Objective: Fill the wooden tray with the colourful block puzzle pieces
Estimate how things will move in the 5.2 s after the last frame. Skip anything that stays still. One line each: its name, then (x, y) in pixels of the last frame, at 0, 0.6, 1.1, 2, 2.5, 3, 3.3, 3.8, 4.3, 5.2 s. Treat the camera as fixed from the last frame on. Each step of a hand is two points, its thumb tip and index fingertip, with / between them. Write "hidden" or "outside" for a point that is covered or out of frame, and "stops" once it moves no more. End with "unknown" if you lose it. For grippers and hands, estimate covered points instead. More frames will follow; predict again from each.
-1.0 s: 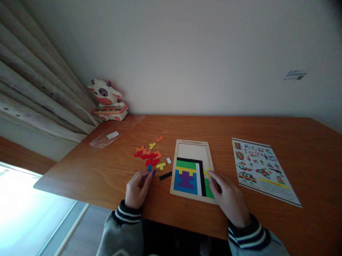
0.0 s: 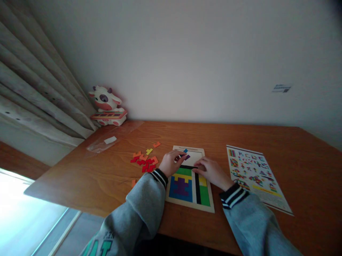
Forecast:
blue L-shaped puzzle piece: (185, 151) (190, 156) (190, 156) (182, 152) (187, 156) (179, 154) (182, 157) (185, 160) stops
purple puzzle piece: (186, 156) hidden hidden (184, 155) (186, 163) (178, 162) (179, 163) (184, 167) hidden hidden
black bar puzzle piece: (194, 168) (193, 164) (195, 166) (194, 161) (188, 158) (180, 159) (182, 162) (182, 169) (180, 166) (182, 169)
short white puzzle piece: (194, 175) (194, 175) (194, 175) (194, 175) (194, 175) (194, 175) (195, 174) (195, 161) (186, 158) hidden
left hand: (186, 157)/(187, 156) (188, 159)/(190, 158) (190, 161)/(192, 161) (186, 156)/(184, 154) (189, 159)/(188, 159) (178, 156)/(180, 155) (181, 157)/(184, 156) (185, 157)/(187, 159) stops
right hand: (193, 168)/(195, 167) (195, 167)/(194, 165) (195, 174)/(196, 167) (198, 162)/(197, 158) (190, 162)/(192, 163) (193, 180)/(194, 167) (193, 178)/(194, 171) (194, 163)/(196, 162) (195, 179)/(197, 157) (197, 191)/(193, 162)

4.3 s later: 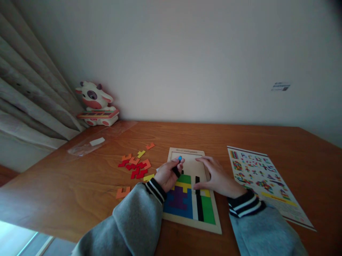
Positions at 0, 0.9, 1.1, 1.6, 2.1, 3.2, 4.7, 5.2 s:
black bar puzzle piece: (200, 210) (200, 210) (200, 210) (200, 210) (200, 212) (198, 164) (195, 162) (195, 162)
short white puzzle piece: (194, 197) (195, 196) (194, 176) (190, 163) hidden hidden hidden hidden
right hand: (194, 186)/(195, 160) (196, 201)/(191, 166) (192, 178)/(193, 164) (191, 174)/(193, 160) (196, 208)/(191, 165) (197, 166)/(197, 158) (206, 204)/(199, 161) (197, 202)/(193, 162)

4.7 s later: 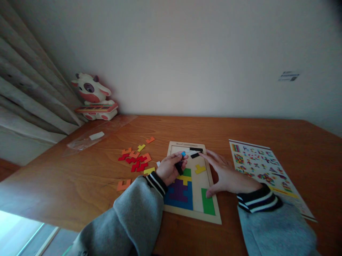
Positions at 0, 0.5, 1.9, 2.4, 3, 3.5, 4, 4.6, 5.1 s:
blue L-shaped puzzle piece: (183, 154) (185, 155) (184, 155) (173, 152) (169, 153) (170, 153) (171, 154) stops
black bar puzzle piece: (179, 169) (180, 170) (180, 168) (174, 163) (171, 159) stops
black bar puzzle piece: (196, 155) (196, 155) (196, 155) (196, 155) (196, 155) (196, 153) (198, 181) (200, 185) (200, 186)
green rectangular puzzle block: (208, 202) (203, 199) (198, 200) stops
left hand: (183, 154)/(184, 153) (185, 155)/(185, 154) (184, 155)/(184, 153) (172, 148)/(174, 150) (170, 149)/(169, 151) (172, 149)/(171, 151) stops
right hand: (206, 195)/(200, 154) (197, 194)/(194, 155) (197, 171)/(197, 155) (200, 161)/(197, 156) (198, 155)/(198, 154) (201, 154)/(198, 156) (199, 179)/(202, 181) (197, 183)/(200, 184) (203, 154)/(200, 151)

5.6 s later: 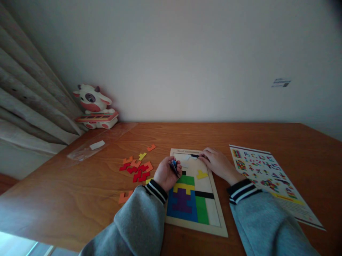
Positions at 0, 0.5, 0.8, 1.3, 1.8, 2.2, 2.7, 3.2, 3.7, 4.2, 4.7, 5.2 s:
blue L-shaped puzzle piece: (174, 164) (174, 164) (174, 164) (167, 158) (165, 157) (166, 154) (134, 148) (127, 148) (159, 154) (168, 163) (170, 164) (174, 161)
purple puzzle piece: hidden hidden hidden hidden hidden hidden (135, 154) (131, 153) (158, 160) (163, 161) (167, 163) (172, 164)
black bar puzzle piece: (174, 169) (174, 170) (174, 170) (168, 165) (166, 163) (164, 162) (163, 162) (162, 162) (160, 163) (164, 165) (168, 167) (171, 169)
black bar puzzle piece: (197, 156) (200, 182) (202, 188) (204, 192) stops
black bar puzzle piece: hidden hidden hidden hidden hidden hidden (156, 197) (147, 199) (200, 178) (193, 176) stops
left hand: (174, 158)/(174, 160) (175, 158)/(175, 160) (174, 158)/(174, 160) (168, 154)/(167, 156) (165, 152)/(165, 155) (163, 151)/(164, 151) (131, 147)/(130, 147) (125, 148)/(124, 147) (159, 150)/(158, 152) (171, 155)/(169, 160) (174, 156)/(172, 160) (173, 157)/(174, 158)
right hand: (200, 156)/(199, 157) (204, 181)/(203, 183) (205, 184)/(205, 186) (197, 184)/(193, 182) (190, 183)/(183, 173) (192, 181)/(187, 176) (159, 199)/(159, 192) (151, 199)/(150, 196) (197, 174)/(201, 178) (191, 174)/(191, 175) (191, 172)/(190, 174) (200, 175)/(199, 174)

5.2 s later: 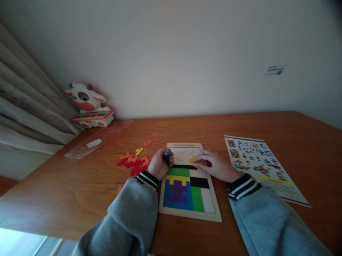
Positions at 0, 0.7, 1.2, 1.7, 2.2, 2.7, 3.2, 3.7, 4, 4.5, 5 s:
blue L-shaped puzzle piece: (169, 154) (173, 154) (170, 155) (170, 155) (170, 154) (174, 153) (179, 154) (188, 161) (191, 164) (185, 162) (185, 165)
purple puzzle piece: (167, 156) (170, 159) (166, 158) (166, 159) (165, 158) (169, 159) (175, 161) (181, 161) (185, 160) (191, 160) (194, 160)
black bar puzzle piece: (167, 161) (168, 165) (167, 170) (168, 171) (168, 170) (172, 168) hidden hidden hidden (172, 187) (172, 187)
black bar puzzle piece: (190, 167) (192, 165) (197, 175) stops
left hand: (168, 150)/(168, 151) (171, 152)/(172, 149) (170, 151)/(171, 150) (170, 151)/(172, 150) (169, 151)/(170, 150) (168, 152)/(170, 148) (174, 154)/(175, 149) (187, 160)/(185, 155) (192, 163)/(191, 156) (185, 164)/(185, 154) (184, 173)/(191, 164)
right hand: (194, 165)/(194, 164) (195, 166)/(196, 165) (201, 175)/(201, 173) (193, 177)/(194, 174) (193, 174)/(194, 173) (180, 171)/(180, 167) (178, 174)/(179, 170) (186, 165)/(186, 158) (188, 168)/(186, 164) (188, 162)/(187, 163) (190, 164)/(189, 162)

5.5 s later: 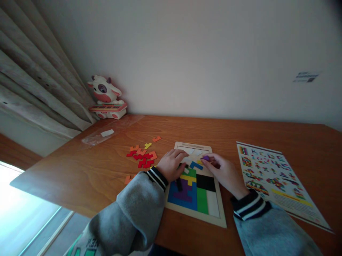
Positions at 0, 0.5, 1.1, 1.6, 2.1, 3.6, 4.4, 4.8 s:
purple puzzle piece: (206, 159) (209, 157) (207, 158) (212, 155) (213, 155) hidden hidden hidden
orange U-shaped puzzle piece: (153, 155) (153, 155) (156, 153) (209, 185) (215, 203) (215, 209) stops
left hand: (187, 167)/(190, 157) (154, 159)/(150, 153) (156, 157)/(158, 148) (203, 190)/(210, 182) (211, 216)/(211, 210) (197, 171)/(196, 171) (199, 177)/(197, 175) (198, 176)/(196, 174)
right hand: (203, 160)/(202, 158) (208, 159)/(207, 159) (206, 160)/(204, 159) (210, 156)/(209, 153) (210, 157)/(209, 153) (204, 172)/(204, 165) (217, 191)/(214, 189) (209, 196)/(208, 191)

